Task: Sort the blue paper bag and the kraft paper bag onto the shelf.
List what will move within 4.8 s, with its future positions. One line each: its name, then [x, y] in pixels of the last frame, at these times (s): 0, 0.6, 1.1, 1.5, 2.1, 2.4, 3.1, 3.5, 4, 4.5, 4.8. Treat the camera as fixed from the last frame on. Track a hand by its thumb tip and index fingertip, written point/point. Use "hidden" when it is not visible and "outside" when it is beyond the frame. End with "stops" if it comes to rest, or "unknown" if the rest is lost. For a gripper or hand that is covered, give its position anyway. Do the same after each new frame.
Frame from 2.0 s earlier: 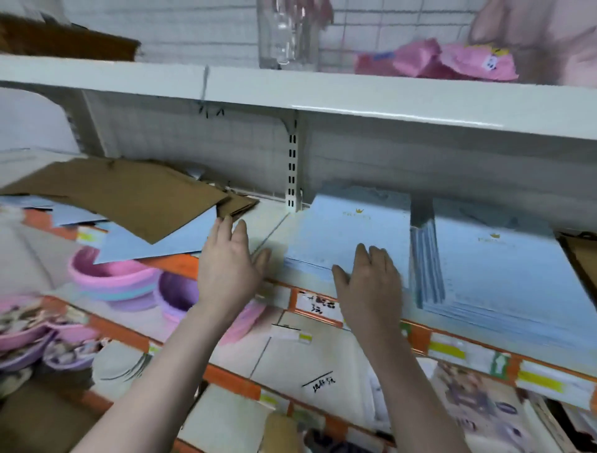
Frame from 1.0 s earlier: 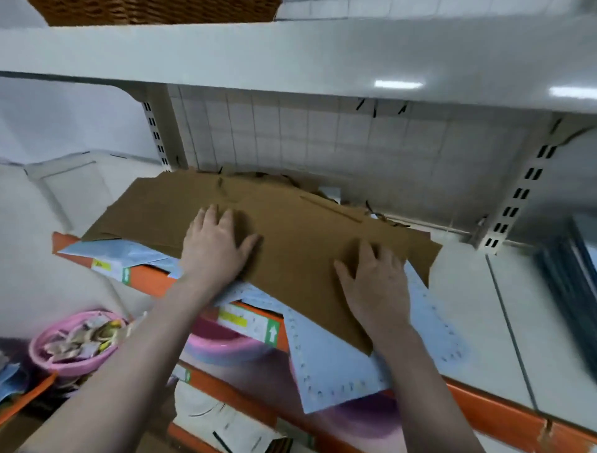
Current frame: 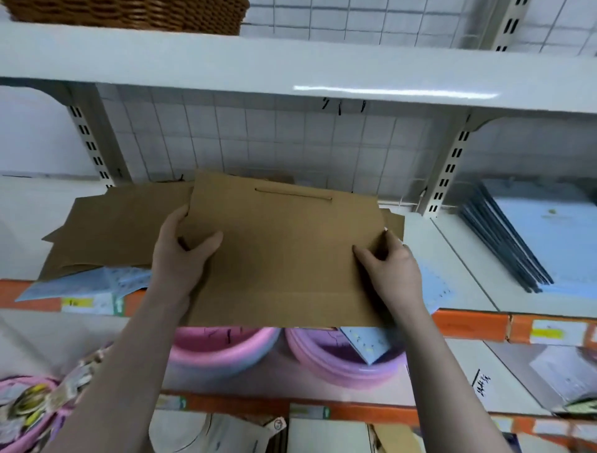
kraft paper bag with straight handle: [285, 254] [418, 297] outside outside outside outside outside outside outside stops
left hand: [220, 230]/[189, 201] [361, 272]/[316, 250] outside outside outside outside outside outside outside outside outside
right hand: [355, 246]/[379, 235] [537, 316]/[567, 312] outside outside outside outside outside outside outside outside outside

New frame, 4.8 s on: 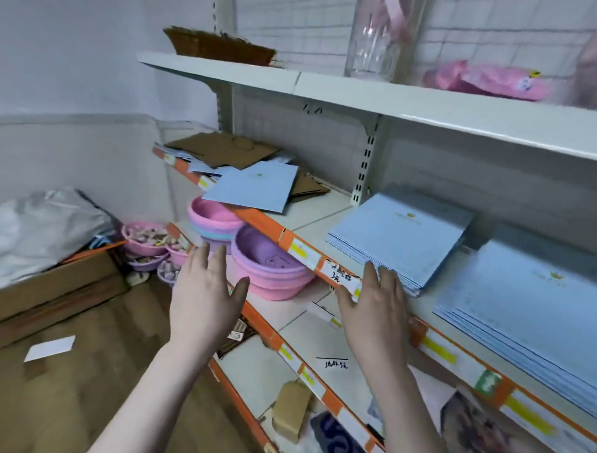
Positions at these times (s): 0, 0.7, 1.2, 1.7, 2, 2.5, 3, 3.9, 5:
kraft paper bag with looped handle: [233, 149] [233, 149] [223, 147] [228, 152] [227, 152] [220, 143] [208, 148] [269, 254] outside
left hand: [241, 292]/[219, 259] [198, 168]/[186, 152] [208, 144]/[201, 134] [215, 146]/[209, 144] [215, 146]/[207, 136] [202, 131]/[198, 118] [192, 137]/[191, 128] [258, 220]/[257, 196] outside
right hand: [340, 292]/[369, 272] [255, 174]/[273, 164] [240, 155]/[259, 151] [237, 156]/[259, 157] [239, 158]/[260, 155] [238, 155]/[261, 150] [230, 152]/[247, 155] [306, 293]/[347, 312] unknown

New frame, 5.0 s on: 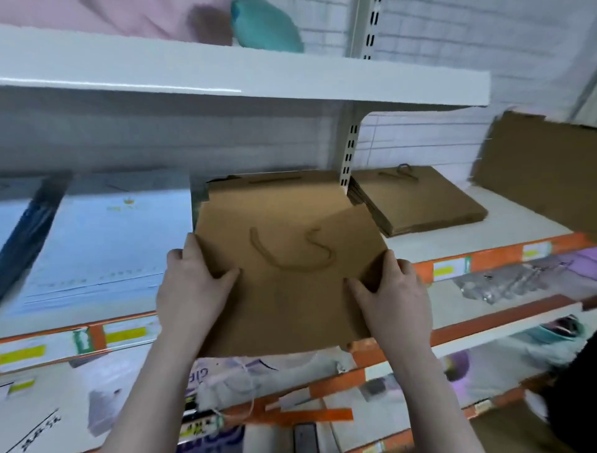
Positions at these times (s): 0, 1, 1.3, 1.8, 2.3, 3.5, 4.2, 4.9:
kraft paper bag with looped handle: [289, 278] [428, 199] [449, 190] [438, 189] [434, 190] [425, 208] hidden hidden
left hand: [237, 269]/[198, 244] [386, 192]/[351, 170] [405, 192]/[375, 174] [390, 194]/[365, 188] [389, 193]/[366, 194] [261, 365]/[202, 367] outside outside
right hand: [352, 271]/[387, 245] [453, 195]/[468, 182] [465, 188]/[473, 179] [453, 193]/[461, 187] [451, 190]/[454, 184] [319, 292]/[314, 257] outside outside

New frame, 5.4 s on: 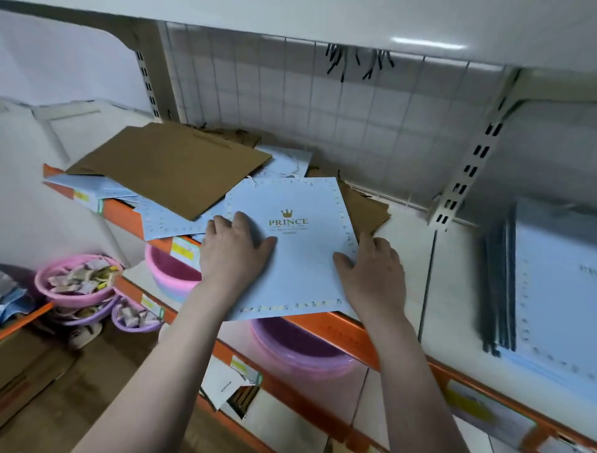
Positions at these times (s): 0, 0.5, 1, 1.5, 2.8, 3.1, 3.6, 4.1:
blue PRINCE paper bag: [289, 245] [291, 251] [342, 300] [434, 317] [583, 288] outside [583, 284] [583, 284]
left hand: [273, 236]/[240, 222] [279, 235]/[233, 212] [325, 279]/[285, 258] [420, 287]/[367, 251] [560, 271]/[508, 246] [577, 263]/[526, 232] [399, 273]/[362, 236] [141, 245]/[111, 224]
right hand: [341, 247]/[360, 231] [338, 238]/[356, 236] [399, 304]/[428, 310] [524, 337]/[564, 364] outside outside [507, 311]/[535, 278] [256, 257]/[295, 227]

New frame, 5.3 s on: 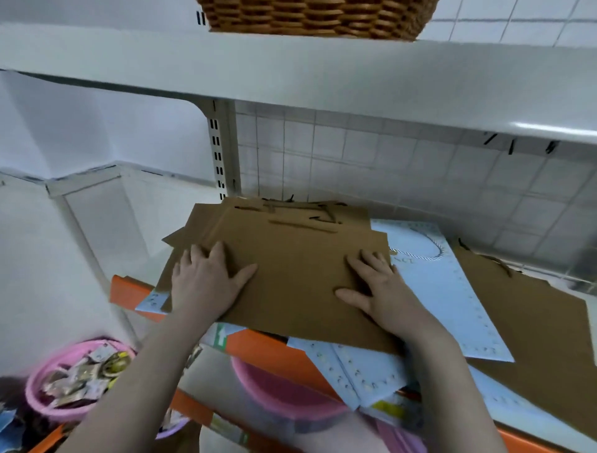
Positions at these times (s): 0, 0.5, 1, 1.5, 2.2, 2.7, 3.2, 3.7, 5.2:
kraft paper bag with straight handle: [300, 278] [291, 273] [286, 259] [310, 287] [451, 446] outside hidden hidden outside
left hand: [256, 261]/[222, 249] [233, 248]/[198, 218] [222, 226]/[212, 215] [260, 254]/[226, 238] [386, 440]/[322, 358] outside unknown
right hand: [335, 286]/[345, 249] [339, 283]/[375, 249] [378, 259]/[413, 238] [415, 269]/[442, 245] outside unknown

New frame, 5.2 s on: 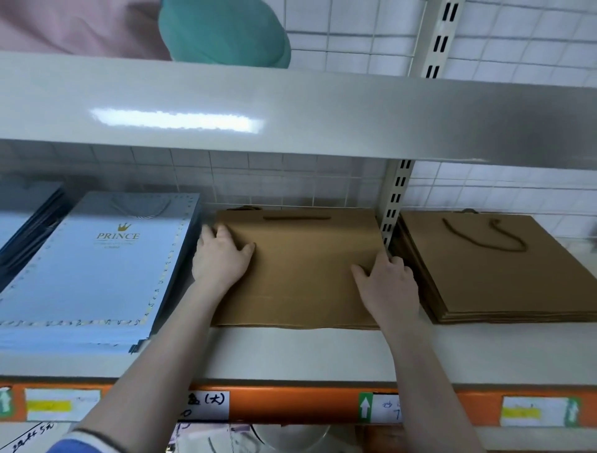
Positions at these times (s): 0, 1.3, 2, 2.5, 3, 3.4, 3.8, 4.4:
kraft paper bag with straight handle: [298, 267] outside hidden hidden hidden hidden hidden hidden
left hand: [252, 240]/[220, 226] outside outside outside outside outside outside outside
right hand: [354, 261]/[379, 254] outside outside outside outside outside outside outside

